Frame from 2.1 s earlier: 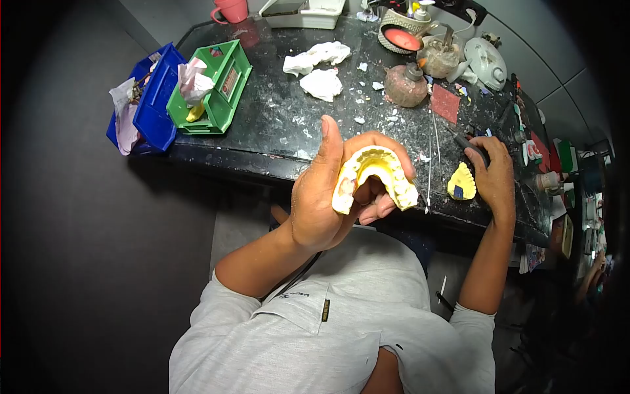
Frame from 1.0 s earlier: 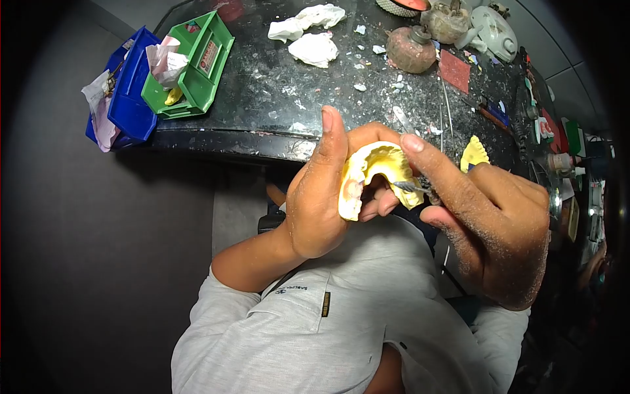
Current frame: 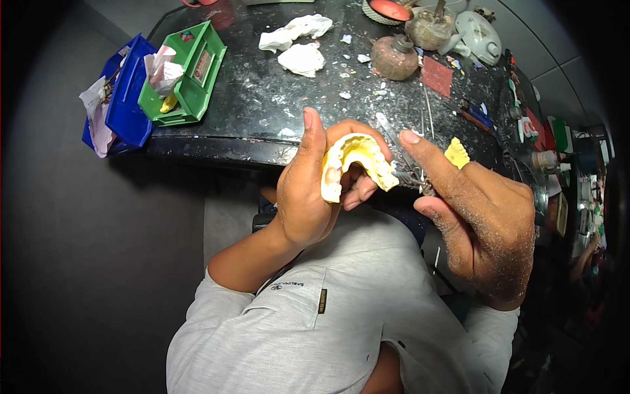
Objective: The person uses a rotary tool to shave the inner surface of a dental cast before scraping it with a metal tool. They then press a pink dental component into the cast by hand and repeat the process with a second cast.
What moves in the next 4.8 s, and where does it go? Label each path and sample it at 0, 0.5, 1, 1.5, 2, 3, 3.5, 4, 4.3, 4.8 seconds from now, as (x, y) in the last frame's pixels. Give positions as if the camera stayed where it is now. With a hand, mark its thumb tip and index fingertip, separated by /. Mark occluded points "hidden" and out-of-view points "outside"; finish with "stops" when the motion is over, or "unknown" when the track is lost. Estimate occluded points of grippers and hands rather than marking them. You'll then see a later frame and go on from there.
yellow horseshoe-shaped dental cast: (355, 162) (341, 175) (345, 191) (329, 203) stops
dark rotary handpiece with metal bur: (421, 184) (405, 198) (395, 209) (357, 213) (357, 220) (352, 216) (350, 217) (353, 215) stops
left hand: (291, 107)/(387, 153) (276, 122)/(373, 160) (280, 134)/(376, 178) (289, 139)/(375, 189) (290, 146)/(371, 202) (290, 144)/(367, 196) (292, 144)/(367, 194) stops
right hand: (418, 205)/(415, 143) (402, 219)/(395, 158) (398, 227)/(382, 170) (376, 234)/(344, 192) (381, 239)/(348, 199) (374, 235)/(345, 193) (372, 234)/(345, 193) (372, 232)/(344, 189) stops

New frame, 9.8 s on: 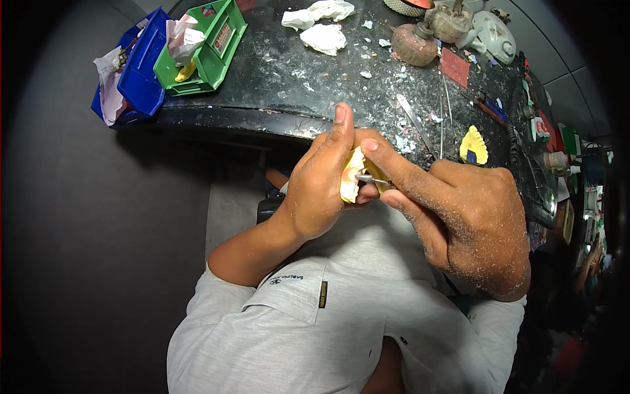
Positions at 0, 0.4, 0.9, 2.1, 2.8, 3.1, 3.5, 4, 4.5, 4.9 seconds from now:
left hand: (324, 104)/(390, 169) (331, 103)/(391, 173) (339, 104)/(388, 175) (331, 106)/(394, 173) (332, 104)/(394, 173) (338, 102)/(394, 177) stops

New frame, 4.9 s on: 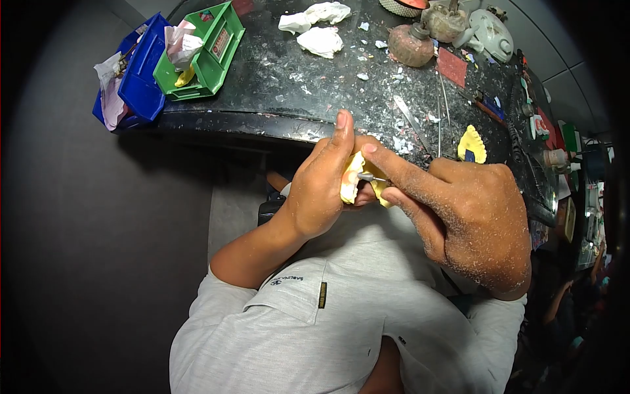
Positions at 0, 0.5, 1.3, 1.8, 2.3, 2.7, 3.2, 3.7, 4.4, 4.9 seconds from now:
yellow horseshoe-shaped dental cast: (356, 175) (357, 169) (351, 135) (371, 130) (374, 157) (379, 162) (380, 170) stops
dark rotary handpiece with metal bur: (381, 179) (482, 105) (512, 133) stops
flat-handled metal scalpel: (412, 125) (412, 125) (412, 125) (423, 127) (504, 145) (487, 216) (460, 224) (463, 236) (456, 235) (456, 233)
left hand: (333, 108)/(386, 173) (317, 100)/(390, 180) (310, 101)/(375, 128) (379, 151)/(339, 79) (398, 185)/(357, 98) (401, 193)/(363, 107) (401, 204)/(374, 117) (400, 211)/(375, 119) (402, 206)/(375, 114) (404, 210)/(381, 121)
right hand: (395, 196)/(370, 148) (484, 94)/(488, 90) (463, 145)/(475, 130) (450, 167)/(453, 161) (462, 162)/(468, 157) (465, 183)/(460, 165) (432, 202)/(448, 184) (428, 214)/(438, 189) (424, 205)/(433, 188) (424, 207)/(431, 188)

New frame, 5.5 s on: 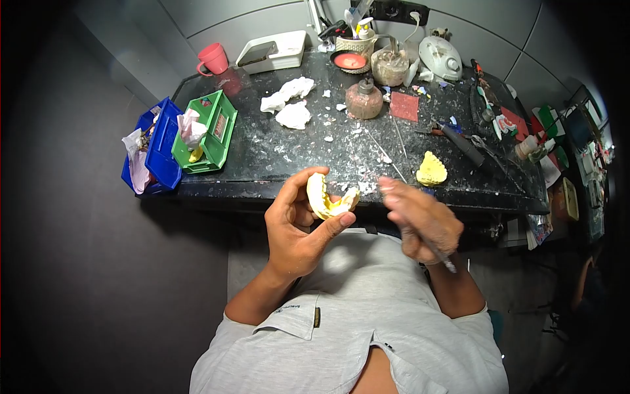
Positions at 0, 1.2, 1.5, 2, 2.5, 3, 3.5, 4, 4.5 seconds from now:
yellow horseshoe-shaped dental cast: (330, 200) (308, 158) (319, 160) (322, 156) (323, 158) (329, 161) (324, 164) stops
flat-handled metal scalpel: (425, 238) (481, 164) (476, 161) (472, 158) (472, 159) (472, 159) (472, 160) (475, 163) hidden
left hand: (352, 218)/(326, 170) (324, 161)/(297, 142) (332, 166)/(305, 151) (329, 166)/(305, 145) (331, 168)/(312, 134) (340, 183)/(338, 154) (329, 176)/(336, 157) (326, 174)/(327, 160) (329, 176)/(328, 160)
right hand: (389, 212)/(387, 197) (480, 156)/(479, 148) (475, 157)/(474, 146) (472, 157)/(472, 148) (469, 157)/(471, 147) (468, 158)/(469, 148) (467, 159)/(469, 149) (472, 161)/(471, 156) (464, 159)/(463, 147)

